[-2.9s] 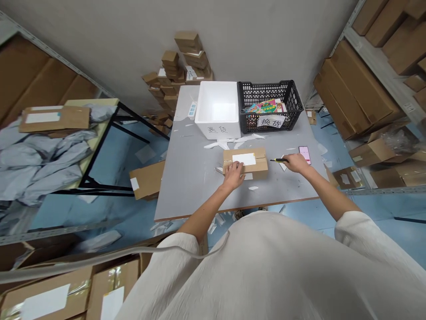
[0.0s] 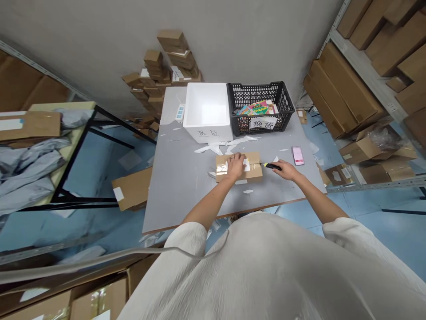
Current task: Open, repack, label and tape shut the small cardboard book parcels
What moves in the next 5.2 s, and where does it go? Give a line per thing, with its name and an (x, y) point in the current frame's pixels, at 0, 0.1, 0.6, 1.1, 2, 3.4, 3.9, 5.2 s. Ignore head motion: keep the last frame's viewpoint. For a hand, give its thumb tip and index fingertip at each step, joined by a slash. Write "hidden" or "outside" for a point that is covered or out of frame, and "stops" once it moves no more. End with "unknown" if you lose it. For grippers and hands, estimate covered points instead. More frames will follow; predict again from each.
black and yellow utility knife: (272, 166) (271, 167) (271, 167) (271, 167) (273, 161) (253, 160) (249, 170) (255, 159)
left hand: (243, 165)/(246, 157) (243, 166)/(247, 157) (245, 165)/(247, 155) (245, 165)/(247, 156) (246, 166)/(246, 157) (228, 178)/(229, 174) (234, 174)/(231, 165) (237, 185)/(241, 165)
right hand: (273, 170)/(270, 164) (273, 170)/(269, 164) (273, 171)/(269, 164) (272, 170)/(268, 164) (275, 165)/(272, 158) (253, 165)/(255, 162) (250, 174)/(251, 171) (255, 164)/(257, 161)

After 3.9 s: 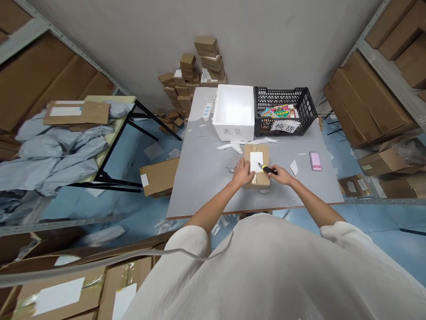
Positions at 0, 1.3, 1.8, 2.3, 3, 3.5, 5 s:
small cardboard parcel with white label: (257, 165) (251, 168) stops
black and yellow utility knife: (268, 170) (275, 159) (280, 167) (282, 166) (277, 168) (282, 173) (278, 173)
left hand: (253, 172)/(250, 163) (255, 183)/(261, 164) (248, 184)/(253, 169) (258, 183)/(262, 171) (258, 185)/(263, 172) (258, 185)/(263, 172) (258, 171)/(259, 157)
right hand: (269, 173)/(269, 171) (274, 164)/(275, 162) (279, 169)/(282, 172) (282, 169)/(284, 170) (280, 167)/(277, 167) (279, 176)/(282, 177) (281, 177)/(277, 171)

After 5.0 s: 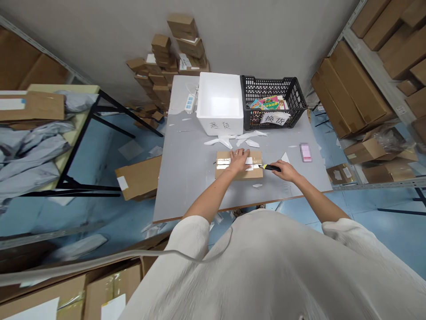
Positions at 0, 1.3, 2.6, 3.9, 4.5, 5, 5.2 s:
small cardboard parcel with white label: (239, 164) (239, 164) (240, 165) (252, 175) (251, 164) (250, 164) (253, 167)
black and yellow utility knife: (270, 167) (272, 167) (275, 156) (276, 158) (275, 159) (274, 163) (277, 159)
left hand: (249, 166)/(250, 151) (250, 162)/(249, 152) (250, 164)/(248, 153) (239, 172)/(231, 163) (236, 176)/(230, 161) (238, 179)/(227, 161) (235, 175)/(227, 159)
right hand: (273, 171)/(269, 165) (273, 170)/(270, 164) (273, 161)/(273, 154) (272, 160)/(275, 158) (272, 161)/(275, 160) (271, 165)/(274, 165) (274, 162)/(277, 162)

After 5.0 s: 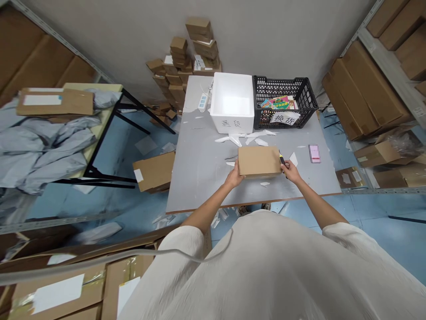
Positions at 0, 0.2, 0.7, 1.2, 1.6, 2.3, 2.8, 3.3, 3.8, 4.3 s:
black and yellow utility knife: (283, 162) (286, 158) (290, 155) (277, 152) (260, 156) (257, 155) (254, 154) (256, 154) (257, 155) (267, 157)
left hand: (247, 176)/(236, 158) (244, 172)/(237, 156) (244, 165)/(241, 155) (246, 168)/(244, 155) (247, 162)/(244, 152) (248, 163)/(245, 152) (248, 163)/(245, 152) (247, 164)/(245, 152) (245, 164)/(249, 153) (245, 164)/(248, 154)
right hand: (280, 163)/(282, 164) (283, 161)/(286, 161) (286, 154)/(287, 155) (278, 152)/(277, 152) (260, 158)/(259, 157) (256, 156)/(256, 156) (254, 155)/(256, 156) (256, 156)/(259, 157) (260, 157)/(261, 157) (267, 157)/(270, 158)

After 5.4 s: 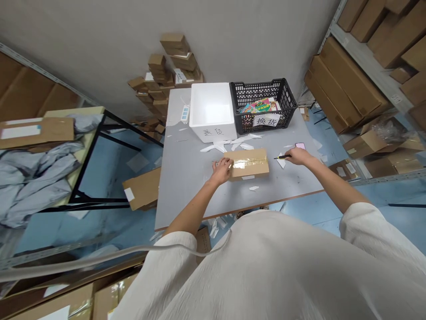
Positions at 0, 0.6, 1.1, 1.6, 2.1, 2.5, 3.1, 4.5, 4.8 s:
black and yellow utility knife: (284, 156) (280, 158) (275, 157) (268, 157) (267, 157) (268, 157) (270, 158) (274, 158) (276, 163)
left hand: (230, 172)/(235, 162) (254, 175)/(255, 163) stops
right hand: (285, 158)/(285, 158) (282, 160)/(281, 162) (279, 159)/(276, 159) (272, 157)/(270, 158) (272, 156)/(269, 158) (275, 157)/(272, 158) (274, 157)/(272, 159) (279, 159)/(277, 159) (277, 166)/(280, 168)

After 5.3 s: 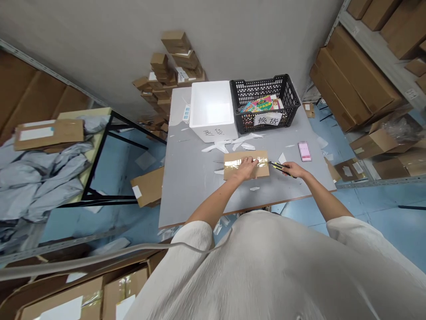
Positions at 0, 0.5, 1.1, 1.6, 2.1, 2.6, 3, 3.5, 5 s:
black and yellow utility knife: (280, 167) (280, 167) (280, 168) (283, 166) (277, 165) (277, 165) (276, 166) (277, 164) (256, 153)
left hand: (254, 178)/(257, 165) (254, 178)/(257, 165) (255, 178)/(257, 165) (257, 166)/(257, 158) (254, 162)/(258, 153) (257, 162)/(258, 151) (257, 162)/(259, 152) (256, 161)/(258, 152) (247, 177)/(245, 163)
right hand: (279, 169)/(283, 171) (278, 170)/(283, 172) (276, 171)/(280, 173) (280, 166)/(282, 167) (278, 169)/(275, 163) (277, 169)/(274, 163) (277, 169)/(274, 163) (277, 167)/(275, 161) (257, 157)/(256, 153)

